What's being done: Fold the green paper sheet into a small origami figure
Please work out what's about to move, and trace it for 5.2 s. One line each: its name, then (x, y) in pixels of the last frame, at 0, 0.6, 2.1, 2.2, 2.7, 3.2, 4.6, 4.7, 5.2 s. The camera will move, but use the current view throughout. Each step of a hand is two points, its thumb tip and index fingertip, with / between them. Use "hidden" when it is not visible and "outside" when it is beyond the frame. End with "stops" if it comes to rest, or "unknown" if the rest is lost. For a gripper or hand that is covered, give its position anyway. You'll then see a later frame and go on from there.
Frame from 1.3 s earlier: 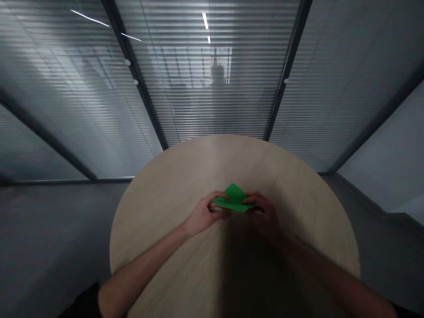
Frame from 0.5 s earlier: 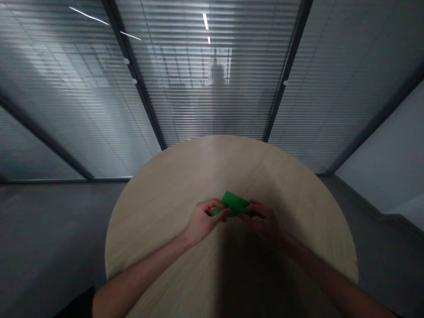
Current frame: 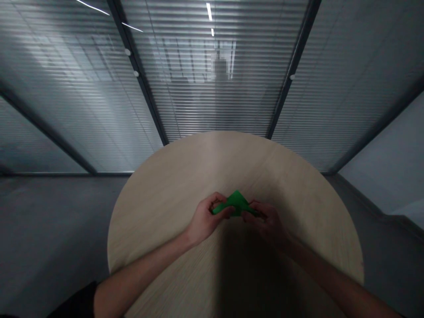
green paper sheet: (236, 204) (236, 211) (237, 219) (237, 220) (237, 220) (238, 222) (241, 230) (241, 231) (238, 229)
left hand: (236, 209)/(227, 207) (239, 210)/(235, 209) (240, 210)/(233, 216) (241, 210)/(233, 217) (240, 211)/(236, 211) (241, 212)/(233, 217) (241, 217)/(235, 224) (240, 218)/(235, 225) (230, 214)/(230, 211)

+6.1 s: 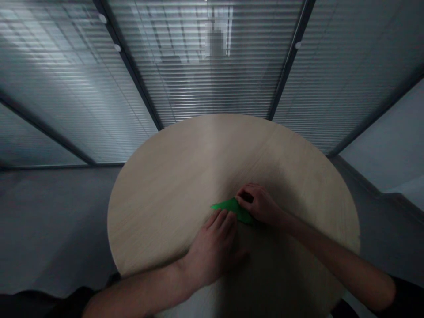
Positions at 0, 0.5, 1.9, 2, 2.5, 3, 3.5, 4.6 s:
left hand: (247, 252)/(237, 225) (249, 258)/(241, 224) (256, 273)/(252, 229) (256, 273)/(252, 229) (256, 275)/(249, 226) (235, 196)/(233, 204) (228, 210)/(227, 209) (248, 224)/(243, 209)

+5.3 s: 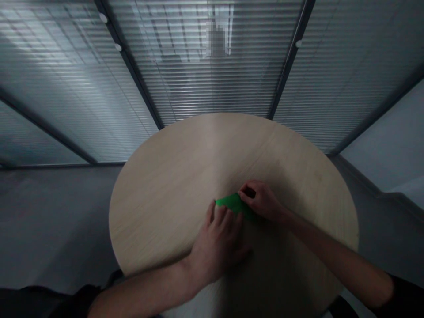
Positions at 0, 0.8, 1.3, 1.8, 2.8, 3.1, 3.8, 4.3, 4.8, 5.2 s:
left hand: (250, 249)/(241, 216) (240, 240)/(224, 211) (244, 245)/(235, 214) (253, 252)/(244, 221) (262, 265)/(250, 221) (262, 268)/(255, 226) (234, 200)/(227, 189) (224, 207)/(234, 199) (221, 189)/(222, 185) (232, 191)/(225, 201)
right hand: (240, 192)/(241, 196) (240, 192)/(241, 196) (239, 192)/(241, 196) (239, 192)/(241, 196) (239, 193)/(241, 196) (238, 192)/(240, 197) (240, 187)/(242, 192) (241, 191)/(239, 189) (238, 191)/(238, 185) (236, 196)/(237, 199)

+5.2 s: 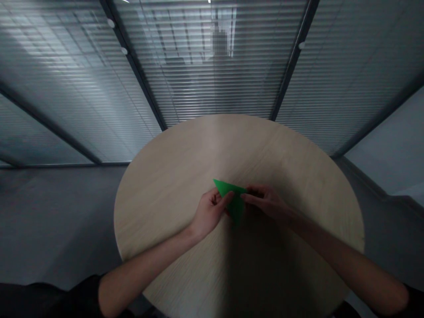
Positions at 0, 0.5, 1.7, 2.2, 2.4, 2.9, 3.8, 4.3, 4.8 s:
green paper sheet: (235, 199) (236, 198) (238, 196) (236, 197) (234, 195) (232, 196) (238, 195) (236, 192) (234, 189)
left hand: (235, 192)/(229, 202) (230, 186)/(230, 197) (248, 212)/(237, 195) (234, 199)/(231, 186) (231, 192)/(223, 180) (230, 195)/(227, 183) (230, 211)/(237, 200) (224, 200)/(231, 198) (232, 199)/(215, 198)
right hand: (239, 197)/(241, 200) (242, 196)/(245, 200) (239, 200)/(243, 202) (242, 195)/(245, 199) (245, 189)/(249, 193) (238, 200)/(242, 192) (252, 197)/(245, 193) (249, 199)/(244, 196) (244, 199)/(247, 197)

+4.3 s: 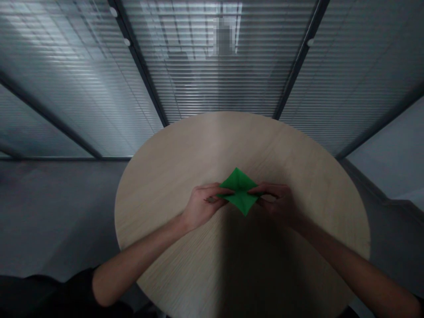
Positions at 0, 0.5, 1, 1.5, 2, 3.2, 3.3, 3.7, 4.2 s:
green paper sheet: (239, 191) (238, 187) (237, 188) (238, 188) (239, 196) (239, 193) (238, 193) (239, 203) (239, 204)
left hand: (227, 198)/(234, 196) (235, 197)/(218, 196) (236, 201)/(231, 181) (239, 204)/(234, 200) (233, 204)/(235, 199) (242, 203)/(233, 182) (242, 201)/(237, 190) (240, 197)/(236, 202) (240, 197)/(236, 203)
right hand: (252, 198)/(248, 195) (248, 198)/(251, 196) (242, 197)/(243, 199) (242, 199)/(243, 195) (255, 206)/(240, 197) (243, 198)/(244, 200) (242, 198)/(243, 203) stops

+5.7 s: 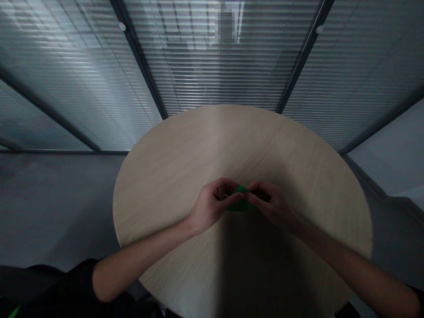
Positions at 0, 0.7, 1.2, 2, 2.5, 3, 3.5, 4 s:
left hand: (245, 195)/(240, 190) (244, 193)/(242, 197) (242, 194)/(242, 199) (242, 193)/(238, 200) (241, 194)/(239, 200) stops

